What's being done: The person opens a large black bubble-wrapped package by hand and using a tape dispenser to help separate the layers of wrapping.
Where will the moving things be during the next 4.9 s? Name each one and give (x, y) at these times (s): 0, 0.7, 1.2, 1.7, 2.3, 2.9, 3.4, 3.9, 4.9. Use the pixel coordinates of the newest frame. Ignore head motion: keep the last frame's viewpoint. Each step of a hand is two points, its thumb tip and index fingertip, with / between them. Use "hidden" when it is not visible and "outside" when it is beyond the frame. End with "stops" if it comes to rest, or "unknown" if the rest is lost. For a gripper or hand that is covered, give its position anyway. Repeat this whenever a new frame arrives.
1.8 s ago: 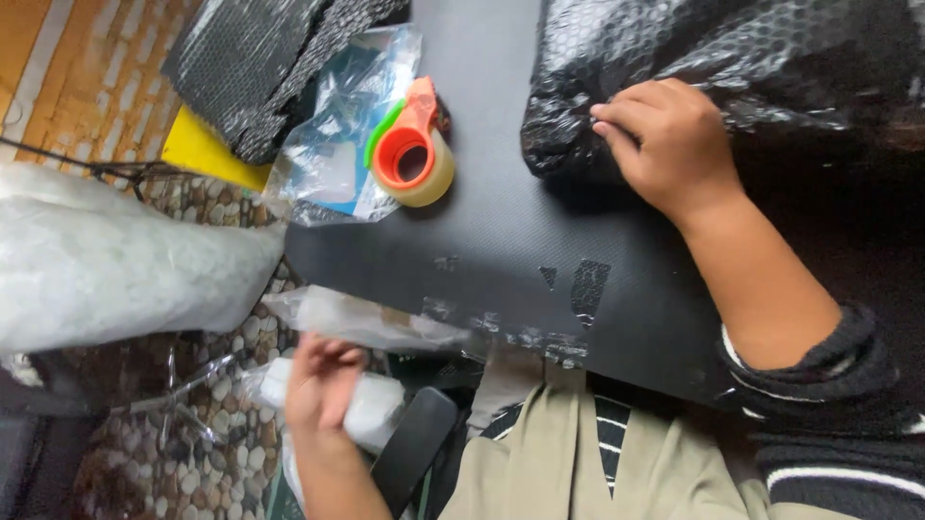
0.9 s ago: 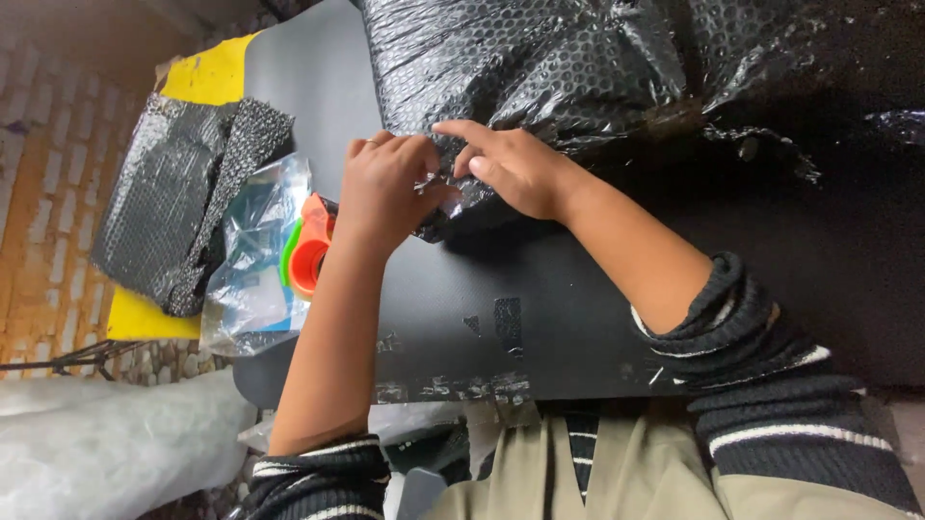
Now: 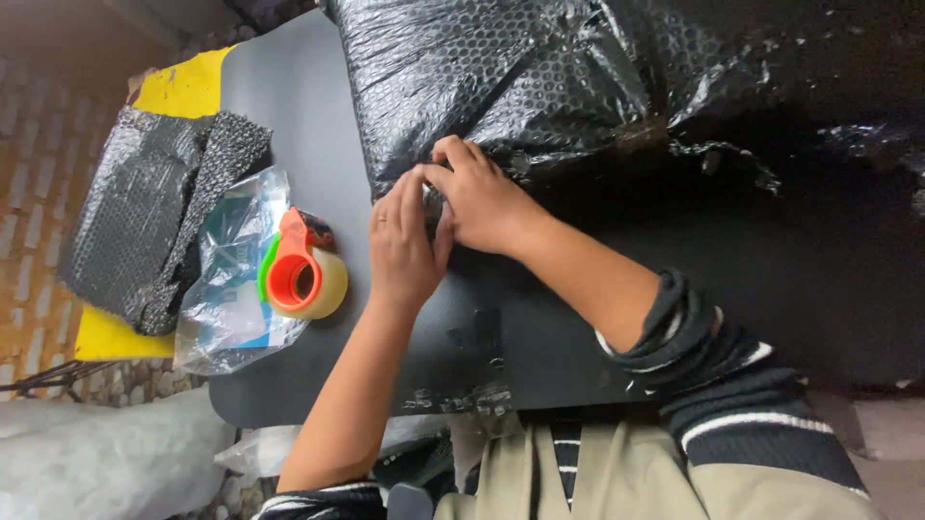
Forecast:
large black bubble-wrapped package: (578, 65) (582, 53) (578, 61) (586, 56) (569, 57) (565, 65) (569, 65) (570, 66) (565, 87)
left hand: (448, 213)/(418, 170) (512, 221)/(496, 167) (499, 197)/(487, 161) (589, 236)/(593, 234) (616, 229)/(640, 225) (635, 226)/(646, 230) (632, 228)/(651, 225) (609, 217)/(624, 206) (600, 205)/(594, 204)
right hand: (451, 206)/(430, 183) (507, 186)/(503, 170) (823, 78)/(852, 37) (825, 224)/(842, 207) (716, 279)/(730, 271) (709, 232)/(687, 229) (648, 271)/(655, 216) (678, 217)/(676, 225) (665, 226)/(680, 211)

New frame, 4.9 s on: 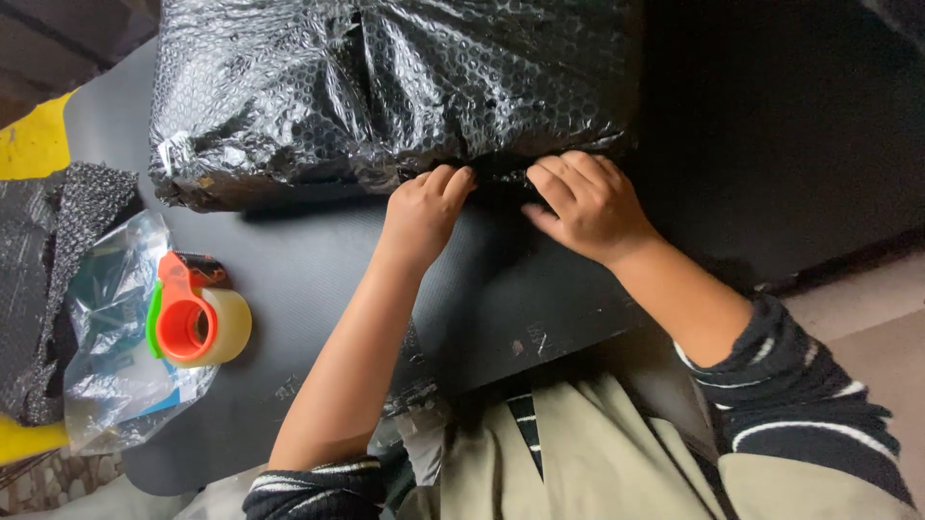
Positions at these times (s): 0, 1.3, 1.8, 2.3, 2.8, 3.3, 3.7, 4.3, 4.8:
large black bubble-wrapped package: (397, 72) (399, 104) (410, 138) (403, 125) (394, 109) (416, 84) (425, 79) (421, 76) (420, 72)
strip of clear tape: hidden (310, 443) (325, 433) (290, 448) (341, 439) hidden hidden hidden hidden
left hand: (468, 182)/(463, 183) (204, 453)/(200, 456) (323, 467)/(332, 449) (296, 481)/(298, 484) (365, 431)/(341, 432) (538, 160)/(525, 188) (542, 145)/(526, 170) (565, 152)/(535, 156) (565, 156)/(521, 105)
right hand: (525, 191)/(530, 174) (553, 163)/(598, 138) (566, 147)/(601, 128) unknown

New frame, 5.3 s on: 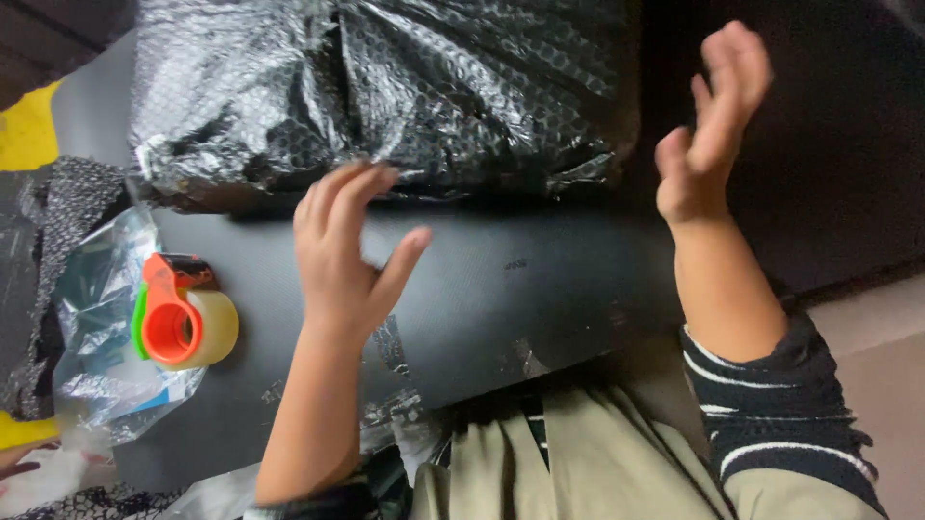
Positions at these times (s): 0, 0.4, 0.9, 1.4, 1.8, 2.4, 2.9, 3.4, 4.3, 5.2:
large black bubble-wrapped package: (387, 79) (371, 104) (394, 169) (374, 174) (399, 123) (497, 106) (499, 81) (488, 57) (489, 80) (490, 75)
blue fabric bag handle: hidden hidden outside outside (758, 55) (543, 332) (585, 322) hidden hidden hidden
left hand: (425, 229)/(395, 178) (388, 367)/(364, 317) (353, 232)/(291, 167) (457, 449)/(349, 357) (252, 310)/(155, 293) (419, 285)/(394, 268) (473, 201)/(497, 178) (405, 117)/(422, 89) (504, 245)/(516, 218) (490, 250)/(508, 210)
right hand: (673, 138)/(701, 49) (567, 223)/(569, 167) (431, 482)/(398, 412) (673, 87)/(689, 37) (571, 356)/(572, 357) (591, 355)/(568, 297) (612, 339)/(616, 319) (520, 53)/(522, 34) (585, 199)/(564, 198) (513, 200)/(519, 206)

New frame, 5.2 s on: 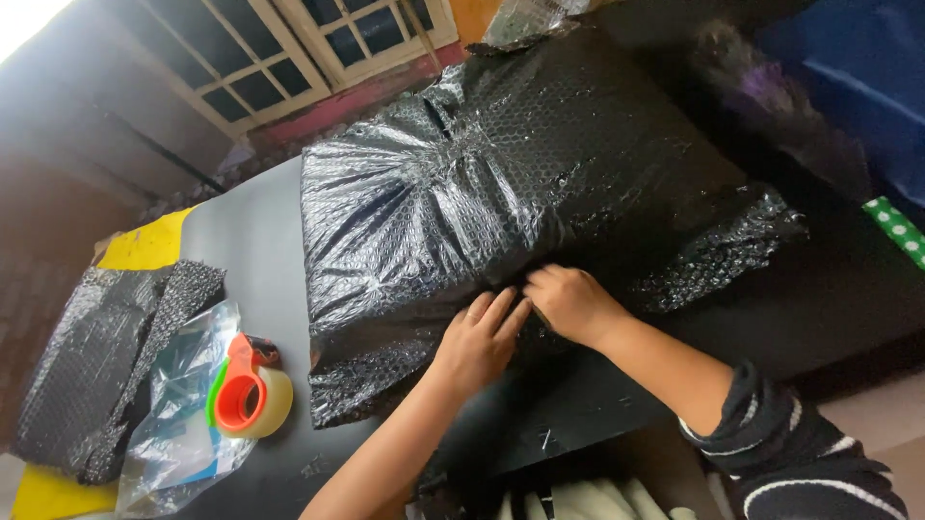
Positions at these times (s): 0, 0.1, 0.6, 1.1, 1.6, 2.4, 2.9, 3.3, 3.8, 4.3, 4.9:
large black bubble-wrapped package: (513, 209) (512, 209) (512, 208) (512, 193) (505, 180) (483, 159) (435, 191) (416, 208) (422, 206) (458, 176) (485, 164)
strip of clear tape: hidden hidden hidden hidden hidden hidden (372, 507) (369, 513) outside (350, 496) (480, 264)
left hand: (513, 335)/(527, 302) (514, 335)/(524, 298) (513, 354)/(518, 296) (503, 313)/(504, 294) (495, 268)/(507, 255) (454, 297)/(455, 256) outside outside outside (369, 506)/(356, 508) (486, 286)/(467, 270)
right hand: (531, 297)/(536, 302) (528, 324)/(533, 304) (546, 322)/(549, 321) (530, 255)/(514, 235) (516, 254)/(515, 227) (499, 249)/(474, 249) (488, 262)/(473, 254) (488, 257)/(474, 253) (487, 256)/(472, 253) (499, 248)/(471, 244) (502, 244)/(490, 221)

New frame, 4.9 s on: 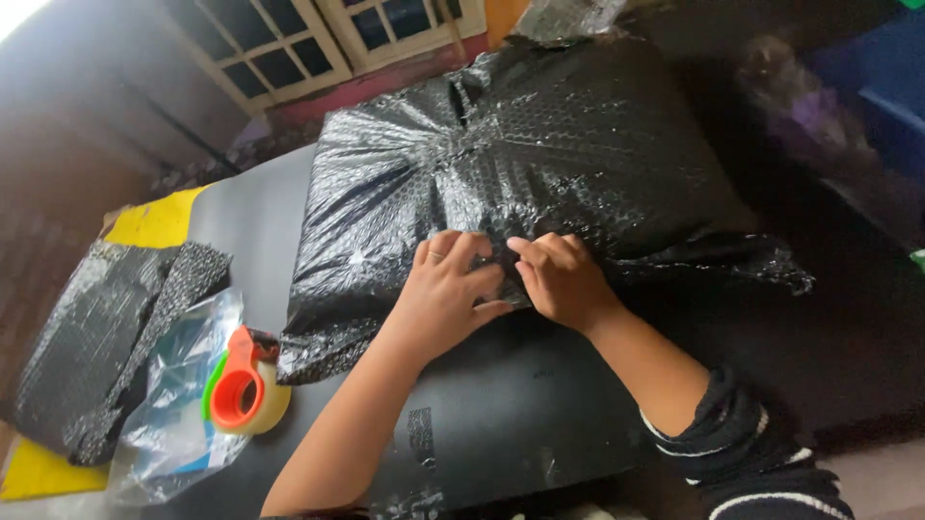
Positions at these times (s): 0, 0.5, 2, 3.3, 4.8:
large black bubble-wrapped package: (513, 181) (518, 177) (515, 201) (472, 193) (408, 267)
strip of clear tape: (499, 286) (489, 256) hidden hidden hidden
left hand: (503, 310)/(485, 292) (491, 276)/(485, 244) (330, 408)/(325, 384) (357, 347)/(354, 349) (337, 347)/(341, 328)
right hand: (523, 264)/(513, 240) (512, 277)/(499, 262) (433, 387)/(400, 383) (379, 341)/(360, 306) (402, 501)/(412, 503)

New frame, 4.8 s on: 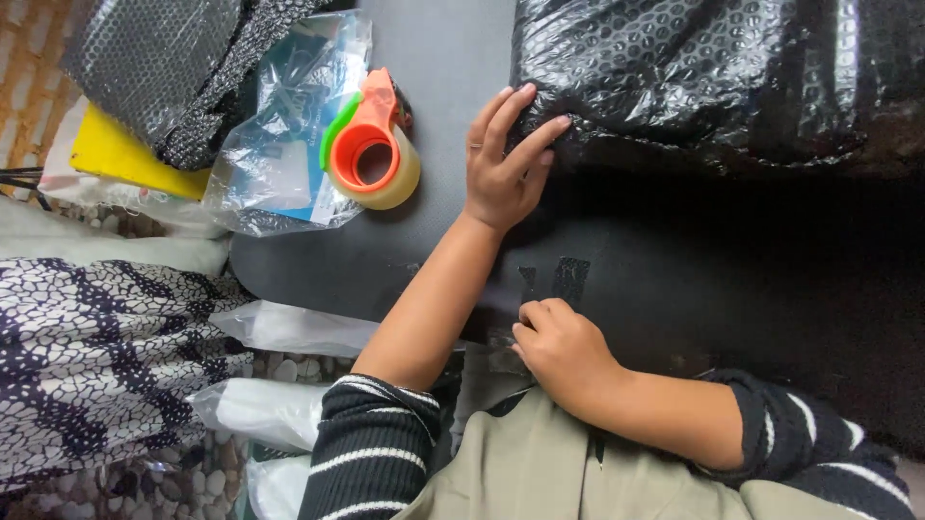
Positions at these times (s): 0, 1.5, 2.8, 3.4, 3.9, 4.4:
large black bubble-wrapped package: (737, 65) outside (860, 22) (760, 35) (844, 36) (882, 33)
strip of clear tape: (506, 347) (596, 131) hidden hidden hidden hidden
left hand: (544, 147)/(564, 122) (558, 148)/(565, 117) (508, 139)/(509, 99) (701, 280)/(723, 257) (849, 337)/(862, 338) (811, 322)/(842, 329)
right hand: (520, 339)/(537, 347) (616, 124)/(643, 120) outside outside outside outside

